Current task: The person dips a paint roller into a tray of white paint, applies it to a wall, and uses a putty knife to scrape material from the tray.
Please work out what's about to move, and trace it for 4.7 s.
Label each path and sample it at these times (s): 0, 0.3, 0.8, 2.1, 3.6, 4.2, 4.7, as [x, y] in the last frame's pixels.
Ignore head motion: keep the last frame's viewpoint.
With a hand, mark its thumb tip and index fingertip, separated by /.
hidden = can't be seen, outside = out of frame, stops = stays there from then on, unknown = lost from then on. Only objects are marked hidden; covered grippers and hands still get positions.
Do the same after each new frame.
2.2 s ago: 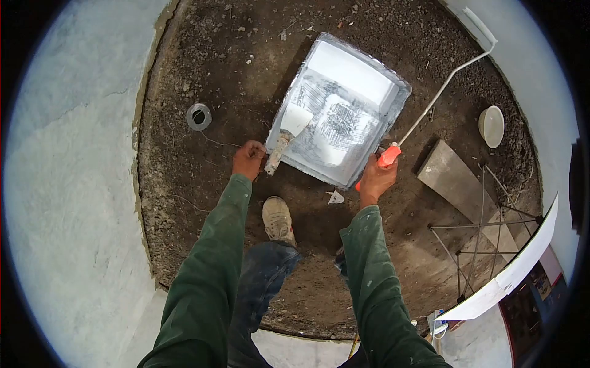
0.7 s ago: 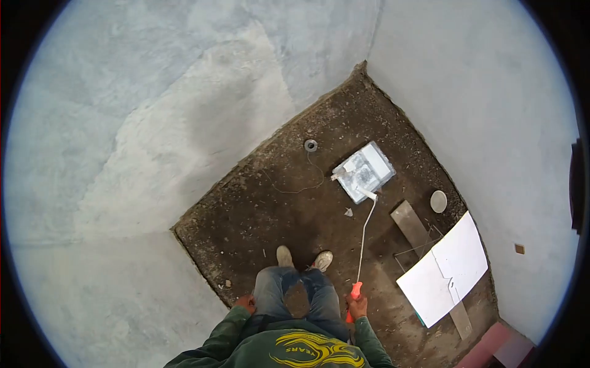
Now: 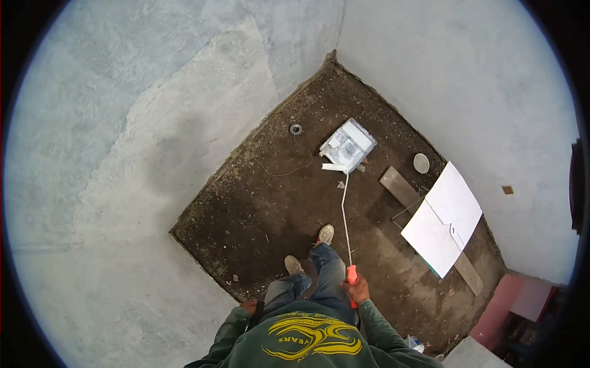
paint roller with orange handle: [346, 225] [340, 235] [353, 217] [390, 180] [390, 193] [370, 176] [364, 158]
left hand: [259, 303]/[259, 302] [262, 303]/[261, 301] [265, 296]/[264, 297] [332, 163]/[326, 154] [334, 151]/[331, 151] stops
right hand: [342, 283]/[350, 275] [346, 288]/[354, 283] [361, 274]/[366, 270] [357, 210]/[369, 213] [354, 217]/[360, 222] [345, 189]/[353, 187] [345, 169]/[348, 168]

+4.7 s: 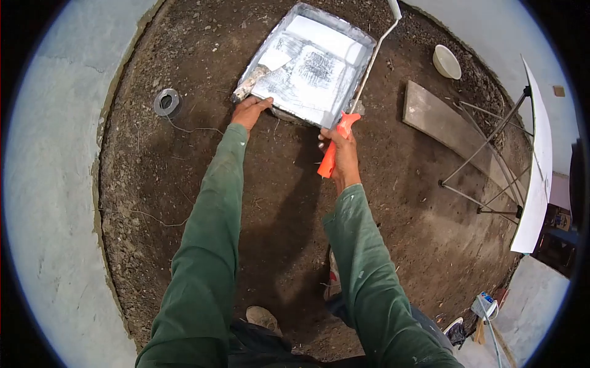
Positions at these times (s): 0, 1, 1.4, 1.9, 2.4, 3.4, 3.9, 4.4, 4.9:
paint roller with orange handle: [364, 81] [321, 136] [342, 150] [306, 287] [282, 303] [283, 295] [286, 293] [280, 276] [279, 286]
gray paint tray: [308, 65] [284, 138] [280, 139] stops
putty knife: [260, 71] [260, 71] [260, 71] [218, 200] [218, 206] [240, 221] [233, 192] [226, 197] [222, 210]
left hand: [272, 100]/[264, 102] [256, 204]/[255, 198] [220, 219]/[220, 213] [219, 218]/[213, 211] [205, 203]/[193, 196] [225, 220]/[226, 207] [235, 205]/[227, 196] [234, 205]/[225, 201] [303, 287]/[308, 290]
right hand: [327, 131]/[332, 123] [306, 227]/[309, 209] [309, 253]/[321, 234] [303, 354]/[304, 340] [290, 361]/[286, 348] [296, 350]/[288, 338] [298, 350]/[288, 339] [289, 333]/[281, 322] [291, 352]/[287, 345]

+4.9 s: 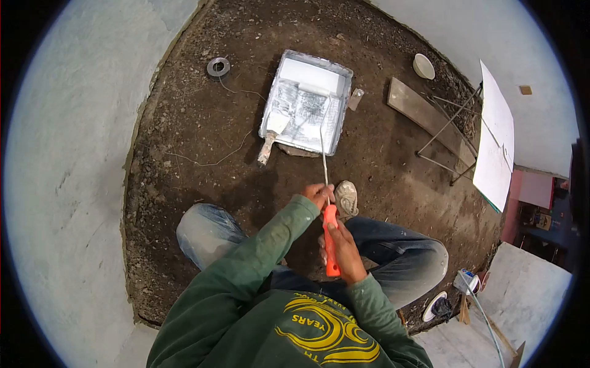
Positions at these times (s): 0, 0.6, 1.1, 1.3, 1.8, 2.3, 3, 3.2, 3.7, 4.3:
paint roller with orange handle: [324, 166] [331, 147] [332, 145] [331, 150] [332, 165] [334, 190] [335, 179] [339, 181] [340, 188] [336, 213]
left hand: [332, 184]/[331, 196] [338, 161]/[337, 175] [337, 159]/[335, 172] [335, 164]/[333, 177] [337, 184]/[337, 196] [340, 210]/[340, 222] [340, 188]/[338, 201] [345, 191]/[343, 205] [347, 199]/[345, 210] [347, 228]/[343, 241]
right hand: [332, 226]/[325, 227] [338, 211]/[333, 207] [340, 207]/[337, 204] [337, 212]/[333, 209] [342, 240]/[336, 236] [348, 268]/[341, 261] [347, 247]/[341, 242] [354, 253]/[347, 247] [352, 255]/[346, 249] [353, 282]/[347, 275]

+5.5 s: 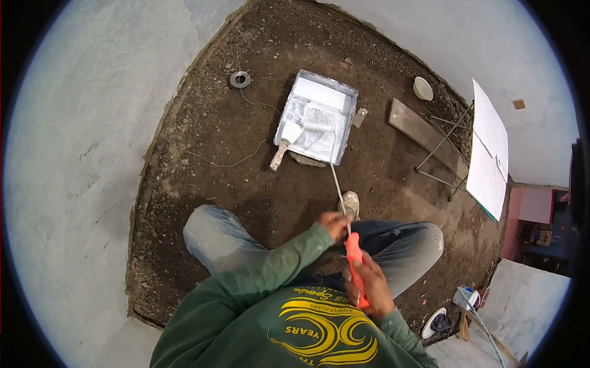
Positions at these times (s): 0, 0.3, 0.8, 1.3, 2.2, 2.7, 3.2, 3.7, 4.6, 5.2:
paint roller with orange handle: [339, 193] [340, 190] [342, 180] [366, 38] [268, 58] [263, 53] [267, 38] [266, 52] [267, 19] [260, 53]
left hand: [351, 213]/[349, 224] [352, 215]/[349, 227] [351, 202]/[347, 211] [69, 49]/[62, 33] unknown
right hand: [357, 260]/[351, 255] [357, 259]/[351, 254] [347, 245]/[347, 242] [411, 186]/[406, 162] [320, 86]/[326, 86] [317, 71]/[318, 71] [327, 56]/[331, 57] [323, 69]/[327, 69] [332, 47]/[335, 48] [316, 77]/[320, 77]

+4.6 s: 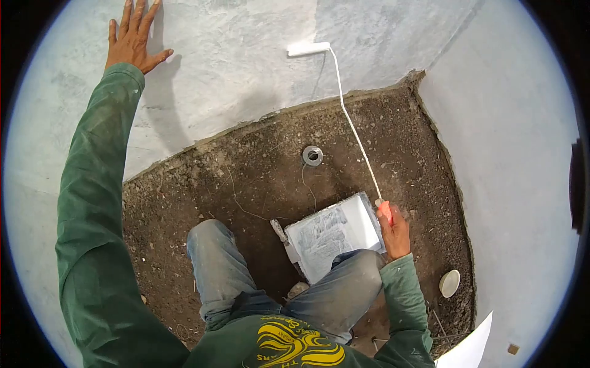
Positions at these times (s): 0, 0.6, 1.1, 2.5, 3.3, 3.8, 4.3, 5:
paint roller with orange handle: [356, 135] [339, 153] [339, 108] [339, 159] [337, 143] [366, 115] [340, 177] [327, 152]
right hand: [381, 212]/[386, 212] [358, 215]/[365, 217] [359, 190]/[365, 189] [371, 218]/[378, 216] [377, 213]/[381, 212] [411, 228]/[410, 222] [379, 262]/[383, 237] [363, 220]/[366, 200]

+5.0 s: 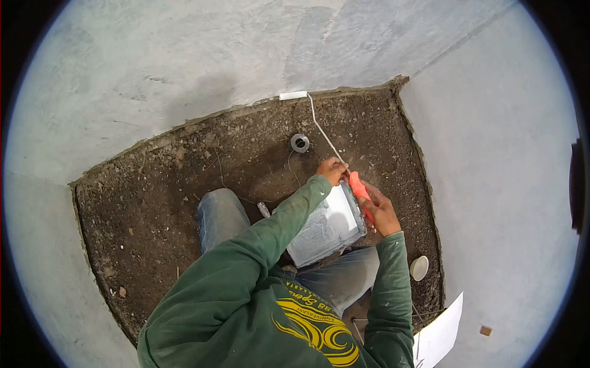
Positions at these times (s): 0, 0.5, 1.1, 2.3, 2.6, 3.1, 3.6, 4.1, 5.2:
paint roller with orange handle: [328, 141] [363, 130] [333, 139] [445, 91] [442, 81] [376, 109] [356, 129] [383, 90] [353, 126]
left hand: [347, 164]/[346, 167] [384, 162]/[382, 165] [354, 164]/[354, 168] [466, 154]/[459, 155] [462, 154]/[454, 153] [394, 166]/[390, 165] [372, 177]/[368, 176] [396, 153]/[392, 152] [367, 178]/[363, 177]
right hand: [362, 201]/[363, 185] [411, 214]/[407, 192] [375, 202]/[374, 185] [482, 233]/[478, 200] [474, 230]/[470, 197] [406, 218]/[410, 199] [384, 221]/[389, 205] [402, 202]/[409, 183] [377, 221]/[382, 206]

